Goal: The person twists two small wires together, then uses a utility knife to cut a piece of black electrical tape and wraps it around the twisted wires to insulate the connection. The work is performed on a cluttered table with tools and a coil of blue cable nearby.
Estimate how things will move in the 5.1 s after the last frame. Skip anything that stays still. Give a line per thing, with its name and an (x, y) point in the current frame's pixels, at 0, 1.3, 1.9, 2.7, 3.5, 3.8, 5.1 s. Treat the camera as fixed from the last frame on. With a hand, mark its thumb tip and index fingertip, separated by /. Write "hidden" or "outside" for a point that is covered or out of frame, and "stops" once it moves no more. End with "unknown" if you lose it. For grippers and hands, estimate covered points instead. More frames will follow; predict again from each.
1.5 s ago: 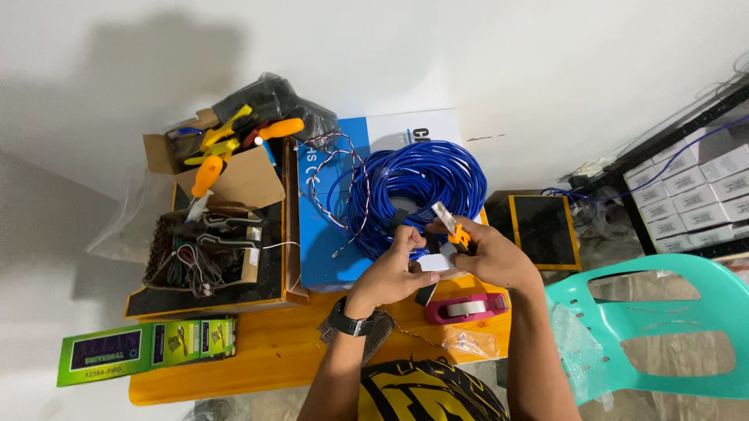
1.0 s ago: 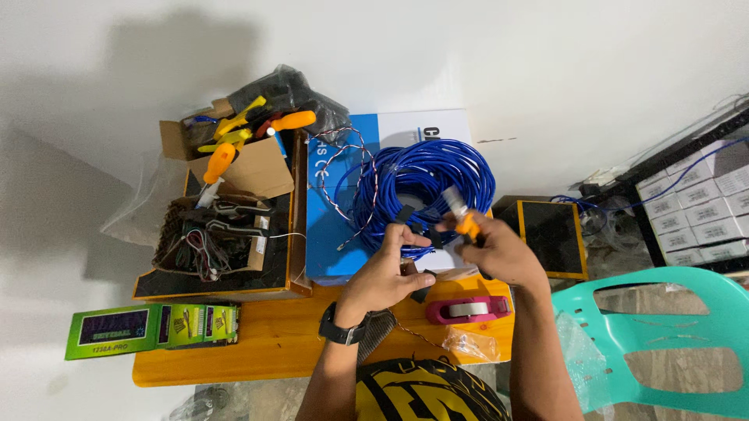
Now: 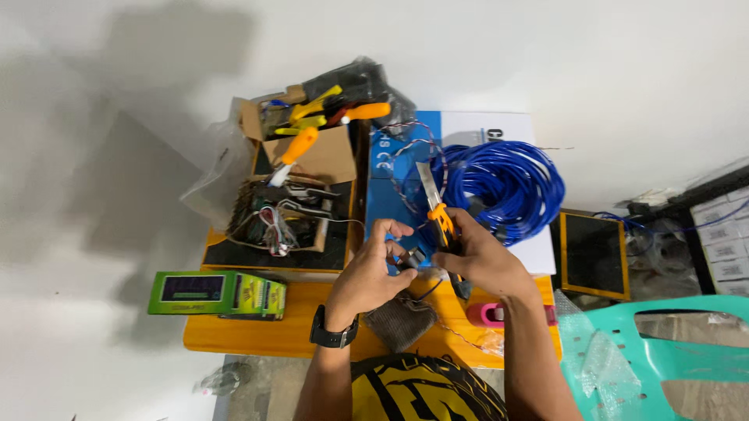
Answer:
orange and black utility knife: (442, 225) (293, 191) stops
roll of black electrical tape: (412, 258) (276, 225) (269, 215) stops
twisted red, white and black wires: (410, 170) (410, 170) (410, 170) (410, 170) (429, 190) (442, 204) (458, 269)
left hand: (414, 274)/(399, 234) (261, 220)/(254, 207) (352, 219)/(344, 210) (408, 181)/(398, 168) (427, 188)/(406, 174) (438, 197)/(426, 199) (463, 255)/(459, 248)
right hand: (436, 265)/(432, 222) (293, 204)/(297, 179) (451, 189)/(453, 181) (548, 191)/(550, 183) (496, 218)/(496, 205) (474, 234)/(476, 218) (471, 257)/(475, 246)

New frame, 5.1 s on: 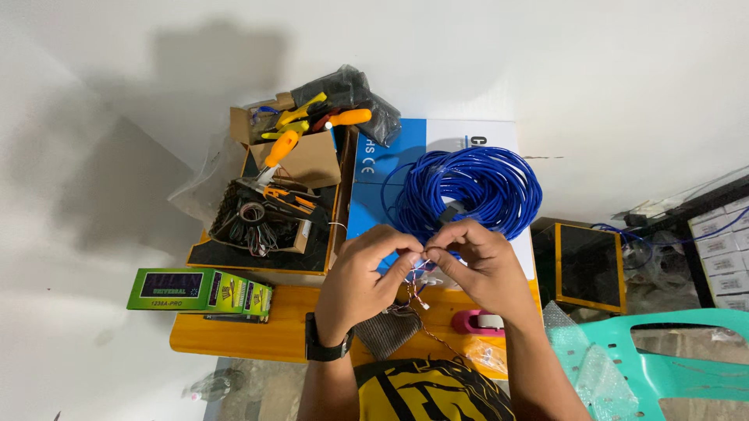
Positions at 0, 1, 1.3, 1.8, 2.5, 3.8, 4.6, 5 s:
twisted red, white and black wires: (418, 269) (418, 274) (417, 273) (432, 264) (438, 259) (433, 271) stops
piece of black tape: (448, 214) (448, 214) (448, 214) (448, 214) (448, 214) (452, 225) (441, 226) (437, 228)
left hand: (418, 254)/(415, 247) (414, 251)/(410, 227) (412, 243)/(413, 227) (433, 246)/(429, 230) (427, 247)/(425, 227) (423, 247)/(425, 232) (431, 249)/(425, 232) (432, 249)/(421, 229)
right hand: (433, 258)/(436, 246) (430, 265)/(433, 257) (433, 263)/(436, 255) (452, 252)/(454, 245) (483, 220)/(487, 213) (453, 235)/(456, 214) (445, 243)/(444, 214) (445, 241)/(444, 213)

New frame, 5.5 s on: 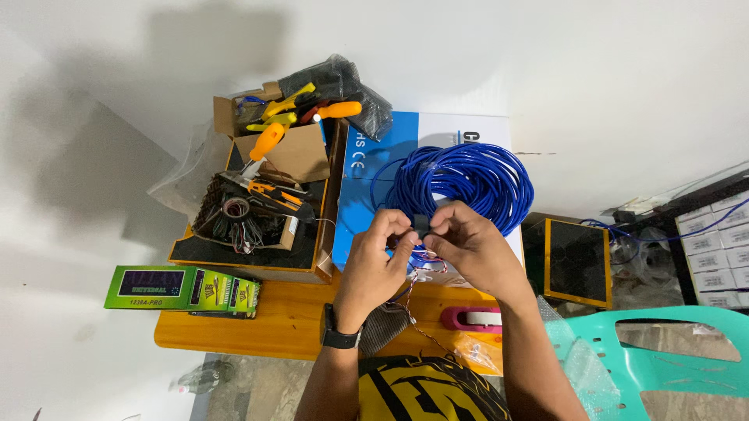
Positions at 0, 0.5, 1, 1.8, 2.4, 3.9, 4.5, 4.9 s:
piece of black tape: (421, 225) (413, 231) (414, 238) (415, 249) (430, 244) (428, 238) (430, 237) (442, 258)
left hand: (417, 235)/(406, 222) (407, 231)/(398, 211) (416, 234)/(407, 205) (409, 253)/(415, 232) (422, 247)/(422, 237) (426, 245)/(421, 235) (424, 236)/(421, 235) (424, 239)/(426, 238)
right hand: (427, 242)/(432, 224) (422, 239)/(422, 228) (422, 238)/(422, 229) (423, 249)/(421, 243) (435, 243)/(432, 244) (437, 237)/(436, 229) (439, 238)/(437, 229) (442, 255)/(438, 249)

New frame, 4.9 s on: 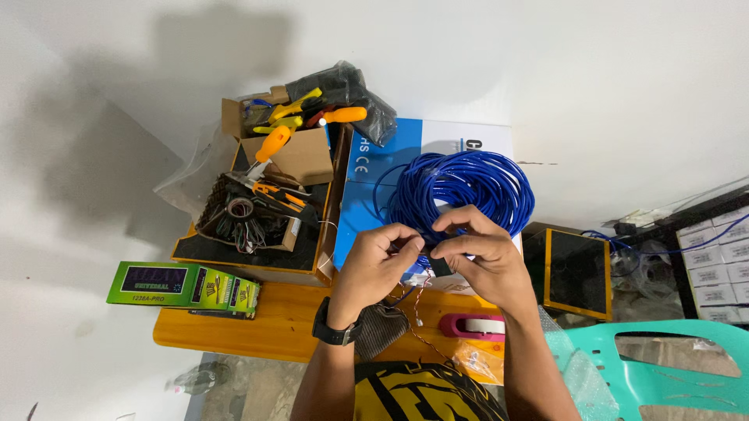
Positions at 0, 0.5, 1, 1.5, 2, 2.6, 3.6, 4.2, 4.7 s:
twisted red, white and black wires: (421, 265) (429, 262) (429, 262) (426, 259) (426, 270) (426, 272) (373, 261) (331, 265) (342, 261)
piece of black tape: (438, 262) (440, 229) (437, 222) (424, 244) (423, 249) (423, 254) (375, 249) (345, 244) (350, 240)
left hand: (421, 242)/(423, 242) (424, 247)/(421, 240) (427, 247)/(422, 241) (418, 241)/(415, 238) (423, 250)/(418, 248) (413, 251)/(411, 246) (367, 241)/(367, 242) (339, 236)/(342, 239) (330, 243)/(322, 243)
right hand: (438, 259)/(434, 253) (436, 236)/(437, 230) (443, 228)/(440, 218) (429, 243)/(426, 231) (430, 255)/(430, 254) (431, 252)/(429, 244) (384, 259)/(386, 249) (357, 269)/(342, 249) (359, 231)/(361, 226)

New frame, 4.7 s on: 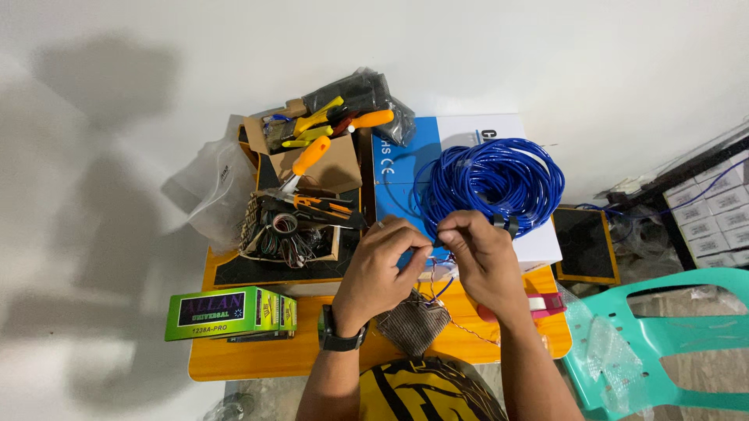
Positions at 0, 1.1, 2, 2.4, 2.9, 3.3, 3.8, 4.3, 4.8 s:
twisted red, white and black wires: (438, 264) (418, 261) (404, 256) (413, 257) (412, 251) (404, 248) (411, 247) (400, 247) (402, 249)
piece of black tape: (437, 243) (417, 244) (404, 234) (414, 233) (410, 223) (398, 225) (409, 234) (398, 227) (397, 226)
left hand: (428, 249)/(421, 250) (409, 242)/(402, 240) (398, 232)/(392, 233) (403, 242)/(400, 239) (399, 234)/(393, 231) (396, 229)/(389, 228) (400, 229)/(400, 223) (391, 220)/(385, 222) (391, 220)/(384, 223)
right hand: (444, 234)/(446, 229) (422, 243)/(425, 243) (416, 247)/(413, 238) (419, 230)/(417, 233) (420, 224)/(434, 189) (408, 233)/(404, 221) (413, 225)/(408, 236) (401, 248)/(405, 228) (403, 245)/(402, 229)

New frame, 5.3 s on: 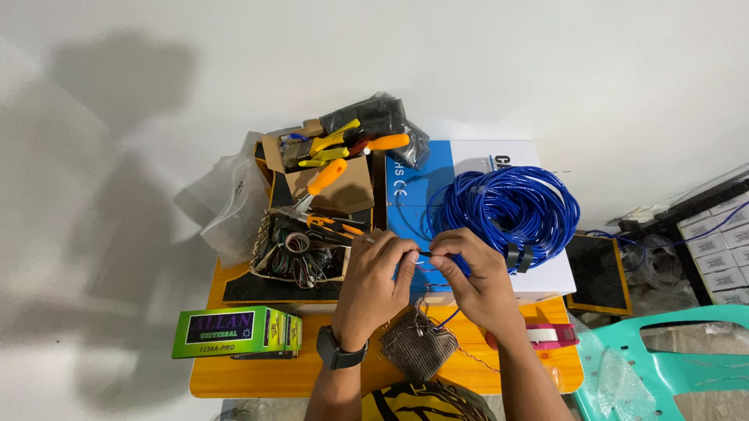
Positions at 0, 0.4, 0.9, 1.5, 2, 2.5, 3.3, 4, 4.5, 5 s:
twisted red, white and black wires: (428, 274) (437, 275) (435, 276) (435, 281) (435, 284) (432, 285) (441, 284) (439, 290) (448, 287) (455, 289)
piece of black tape: (426, 253) (433, 252) (432, 247) (431, 257) (433, 261) (430, 263) (434, 269) (430, 262) (437, 263) (444, 266)
left hand: (418, 255)/(413, 254) (423, 263)/(421, 260) (422, 259)/(415, 258) (426, 262)/(422, 261) (423, 259)/(420, 256) (421, 257)/(416, 260) (426, 267)/(424, 262) (428, 266)/(421, 264) (436, 267)/(427, 267) (445, 268)/(439, 264)
right hand: (433, 262)/(439, 254) (441, 250)/(439, 251) (440, 250)/(441, 232) (432, 263)/(435, 261) (432, 282)/(442, 253) (430, 278)/(436, 256) (438, 256)/(432, 264) (433, 267)/(431, 270) (442, 264)/(438, 270) (448, 269)/(445, 274)

